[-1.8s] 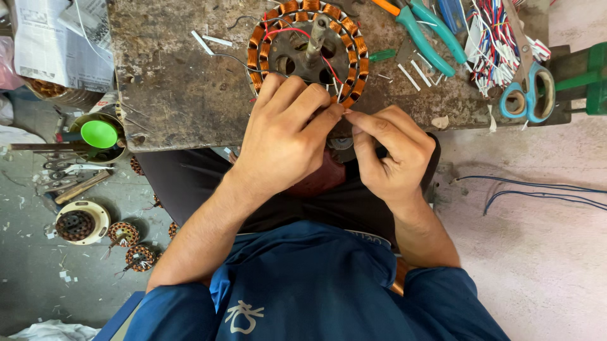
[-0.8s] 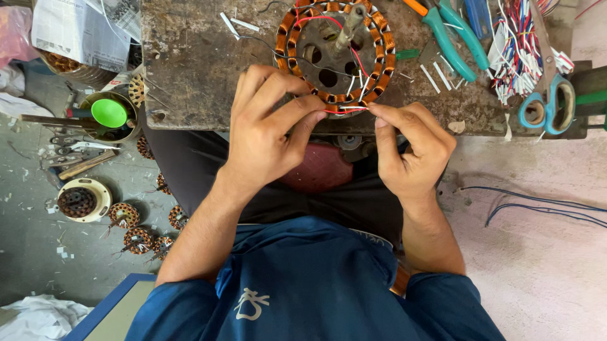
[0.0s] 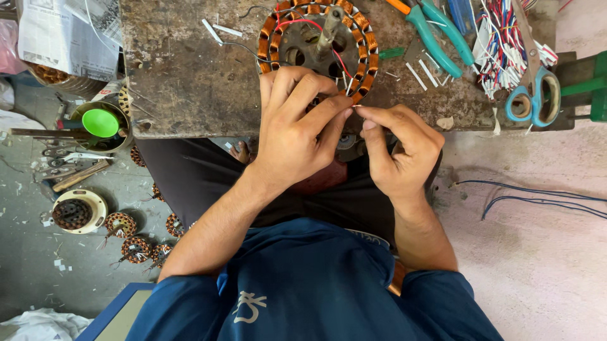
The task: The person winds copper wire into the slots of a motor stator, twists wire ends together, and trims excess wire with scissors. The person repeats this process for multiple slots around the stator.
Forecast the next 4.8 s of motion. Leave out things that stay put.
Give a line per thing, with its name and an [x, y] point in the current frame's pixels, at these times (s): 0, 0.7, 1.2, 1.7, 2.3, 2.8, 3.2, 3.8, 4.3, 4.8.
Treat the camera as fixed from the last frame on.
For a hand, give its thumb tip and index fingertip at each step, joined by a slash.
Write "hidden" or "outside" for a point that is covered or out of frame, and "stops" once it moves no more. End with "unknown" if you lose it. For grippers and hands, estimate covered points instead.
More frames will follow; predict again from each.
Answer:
copper-wound motor stator with shaft: [318, 51] [318, 52] [315, 52] [309, 51] [307, 47] stops
left hand: [349, 111]/[348, 102] [351, 110]/[349, 103] [348, 110]/[346, 101] [344, 113]/[343, 104] [340, 116]/[339, 106] [339, 115]/[336, 103] stops
right hand: [368, 119]/[364, 107] [370, 122]/[362, 106] [370, 124]/[363, 110] [359, 96]/[362, 90] [358, 102]/[362, 97] [354, 106]/[357, 100] [356, 100]/[358, 95] [350, 125]/[355, 120] [352, 124]/[355, 120] [359, 112]/[363, 108]

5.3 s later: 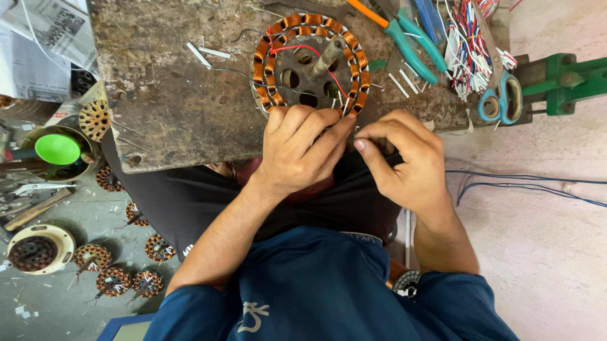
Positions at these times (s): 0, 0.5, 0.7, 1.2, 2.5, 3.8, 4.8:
blue-handled scissors: [497, 71] [497, 71] [497, 71] [497, 71] [497, 71] [394, 213] [389, 201]
copper-wound motor stator with shaft: [310, 71] [310, 73] [312, 72] [313, 71] [312, 74] [343, 84] [338, 81]
left hand: [346, 133]/[351, 118] [348, 134]/[347, 126] [348, 134]/[348, 128] [347, 134]/[347, 128] [343, 136]/[346, 129] [350, 125]/[352, 121] [348, 123]/[349, 120]
right hand: [359, 140]/[365, 135] [358, 132]/[362, 128] [361, 135]/[367, 131] [363, 126]/[368, 123] [358, 125]/[363, 122] [437, 240]/[384, 247] [421, 219]/[386, 233]

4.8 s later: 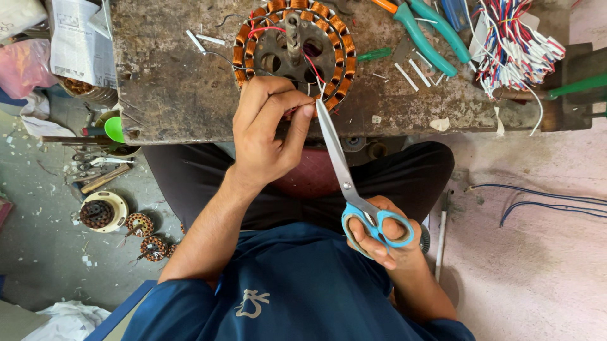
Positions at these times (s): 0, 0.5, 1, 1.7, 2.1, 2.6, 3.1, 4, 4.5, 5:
blue-handled scissors: [353, 194] [517, 79] stops
copper-wound motor stator with shaft: [294, 57] [298, 64] [300, 62] [306, 60] stops
red lead wire: hidden hidden hidden hidden hidden [186, 100] [185, 97] [229, 90] [253, 87] [253, 87]
left hand: [310, 104]/[306, 100] [300, 104]/[293, 93] [303, 106]/[297, 96] [298, 114]/[294, 105] [299, 114]/[289, 102] [297, 117]/[293, 110] [297, 111]/[292, 105] [299, 131]/[289, 94] outside/[524, 306] unknown
right hand: [397, 223]/[358, 234] [499, 128]/[541, 116] [341, 106]/[339, 96] [309, 99]/[311, 95] [308, 105]/[317, 103] [308, 115]/[310, 103] [316, 112]/[320, 104] [355, 130]/[368, 117] [359, 154]/[366, 148] [356, 139]/[361, 129]

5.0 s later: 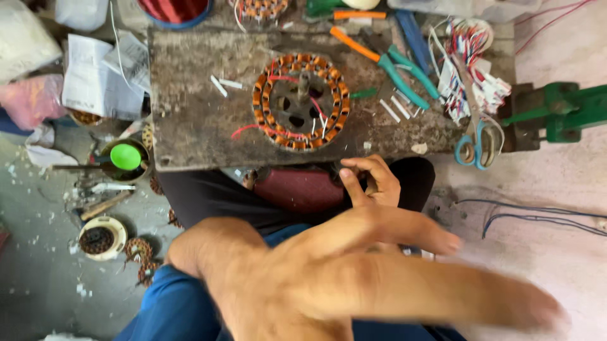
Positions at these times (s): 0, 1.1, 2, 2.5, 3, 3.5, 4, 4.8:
red lead wire: [261, 128] [260, 112] [281, 154] stops
red lead wire: [297, 81] [312, 105] [336, 107] [335, 104] [332, 88] hidden hidden hidden
short white insulating sleeve: [219, 86] [219, 86] [219, 86] [216, 83] [212, 80] [224, 90] [240, 91] [274, 101]
thin black lead wire: hidden hidden hidden hidden hidden hidden [297, 60] [275, 86]
left hand: [449, 320]/[500, 267] [236, 95]/[215, 104] [224, 104]/[220, 92] [226, 95]/[225, 81] [204, 80]/[197, 76] [220, 91]/[225, 80] [241, 87]/[238, 79] [263, 87]/[260, 80]
right hand: [343, 169]/[347, 160] [258, 91]/[239, 56] [320, 68]/[327, 57] [319, 69]/[322, 63] [339, 76]/[345, 67] [300, 56]/[304, 39] [298, 49]/[299, 36] [276, 86]/[278, 74]

